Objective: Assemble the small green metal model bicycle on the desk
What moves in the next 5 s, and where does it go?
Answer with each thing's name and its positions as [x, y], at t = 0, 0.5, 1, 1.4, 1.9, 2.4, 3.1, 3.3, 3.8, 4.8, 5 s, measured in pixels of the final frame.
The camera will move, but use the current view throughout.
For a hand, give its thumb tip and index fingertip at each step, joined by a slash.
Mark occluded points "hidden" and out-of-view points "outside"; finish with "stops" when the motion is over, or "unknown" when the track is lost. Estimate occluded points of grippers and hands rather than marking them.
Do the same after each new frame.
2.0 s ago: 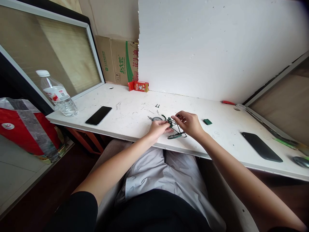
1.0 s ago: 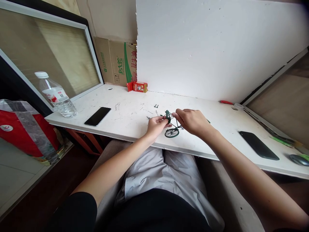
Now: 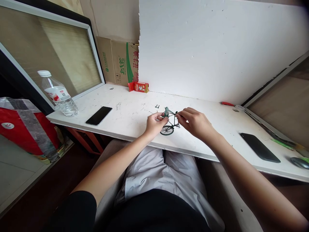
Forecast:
small black screwdriver: [175, 114] [174, 118] [174, 119] [174, 119] [174, 120] [177, 123] stops
right hand: [179, 116]/[178, 120] [177, 122]/[174, 119] [177, 122]/[173, 120] [178, 124]/[174, 121] [178, 119]/[174, 128] [177, 124]/[179, 126] [180, 122]/[176, 126] [177, 126]/[177, 125] [176, 127]/[175, 128] [177, 125]/[174, 129] [178, 125]/[173, 130]

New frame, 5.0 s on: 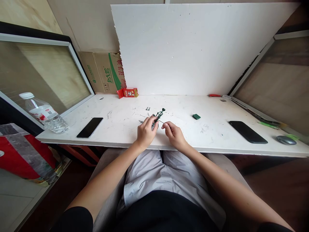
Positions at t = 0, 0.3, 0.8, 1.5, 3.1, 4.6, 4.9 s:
green model bicycle frame: [158, 117] [159, 117] [158, 117] [161, 120] [169, 122] [169, 122] [172, 124]
small black screwdriver: [163, 124] [163, 123] [162, 125] [176, 117] [183, 115] [196, 106] [200, 105]
miniature spoked wheel: hidden hidden hidden [151, 119] [152, 121] [177, 116] [182, 114]
left hand: [157, 122]/[157, 118] [157, 123]/[157, 119] [157, 123]/[158, 119] [156, 127]/[162, 125] [146, 124]/[150, 121] [162, 124]/[162, 124] [163, 127]/[171, 125]
right hand: [165, 124]/[163, 129] [165, 122]/[164, 130] [164, 124]/[166, 131] [169, 119]/[171, 123] [175, 120]/[184, 122] [180, 113]/[193, 114] [184, 112]/[197, 112]

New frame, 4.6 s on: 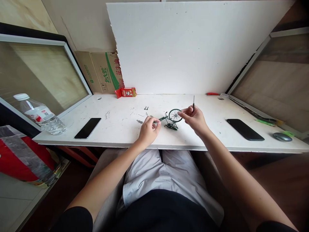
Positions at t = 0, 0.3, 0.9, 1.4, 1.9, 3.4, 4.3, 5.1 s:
green model bicycle frame: [168, 122] [170, 123] [174, 121] [165, 113] [160, 120] [158, 123] stops
small black screwdriver: [194, 104] [197, 103] [204, 102] [207, 100] [200, 104] hidden hidden hidden
miniature spoked wheel: [175, 115] [180, 113] [186, 112] [187, 110] [176, 112] [166, 122] stops
left hand: [160, 123]/[160, 123] [161, 126]/[169, 124] [169, 122]/[177, 120] [162, 115]/[164, 113] [158, 123]/[162, 121] [163, 124]/[163, 120] [164, 124]/[162, 123] [160, 127]/[162, 120]
right hand: [178, 112]/[191, 112] [182, 111]/[195, 110] [188, 110]/[201, 109] [190, 108]/[203, 108] [180, 109]/[196, 113] [166, 125]/[168, 125] [166, 125]/[169, 126] [166, 123]/[171, 122]

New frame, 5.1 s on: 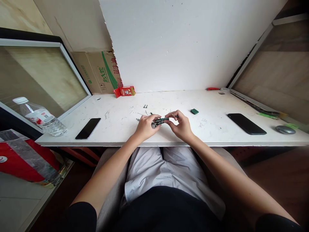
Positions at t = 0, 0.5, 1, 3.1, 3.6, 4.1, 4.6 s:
left hand: [159, 125]/[161, 118] [158, 124]/[160, 119] [157, 124]/[161, 121] [159, 121]/[160, 111] [162, 124]/[161, 121] [163, 120]/[160, 117] [163, 121]/[159, 118]
right hand: [165, 120]/[170, 119] [170, 117]/[170, 117] [173, 119]/[173, 123] [167, 122]/[171, 119] [165, 122]/[170, 119] [168, 115]/[181, 115] [167, 115]/[181, 114]

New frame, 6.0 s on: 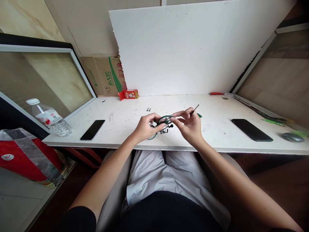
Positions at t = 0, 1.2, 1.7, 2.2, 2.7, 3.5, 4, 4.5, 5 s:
green model bicycle frame: [162, 127] [132, 120] [138, 124] [142, 122] [143, 123] [144, 117] [145, 118] [144, 117] [147, 116]
miniature spoked wheel: [165, 121] [131, 110] [139, 114] [140, 112] [137, 113] [135, 117] [137, 117] [137, 111] [133, 115]
left hand: [165, 124]/[162, 123] [132, 110]/[131, 111] [139, 114]/[139, 115] [142, 116]/[141, 113] [145, 118]/[144, 113] [138, 111]/[139, 112] [136, 109]/[140, 110] [135, 106]/[140, 107] [136, 116]/[136, 115]
right hand: [172, 119]/[186, 119] [159, 117]/[159, 118] [143, 112]/[146, 118] [140, 110]/[144, 114] [135, 107]/[137, 111] [141, 111]/[142, 109] [142, 111]/[143, 110] [139, 113]/[141, 110] [141, 109]/[144, 112]

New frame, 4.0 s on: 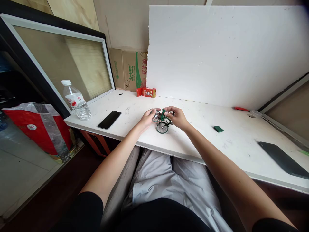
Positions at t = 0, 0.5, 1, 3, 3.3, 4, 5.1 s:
green model bicycle frame: [165, 120] [165, 118] [168, 119] [195, 122] [200, 120] [197, 122] [158, 114]
miniature spoked wheel: [156, 117] [158, 111] [151, 114] [160, 123] [160, 123] [151, 121] [151, 116]
left hand: [158, 108]/[161, 110] [160, 106]/[163, 107] [154, 116]/[154, 114] [152, 168]/[151, 163] [146, 171]/[148, 171] [149, 125]/[148, 127] [157, 114]/[156, 113]
right hand: [164, 112]/[163, 111] [161, 113]/[162, 111] [165, 110]/[165, 113] [192, 121]/[190, 118] [200, 118]/[197, 115] [195, 122]/[192, 119] [171, 112]/[170, 103]

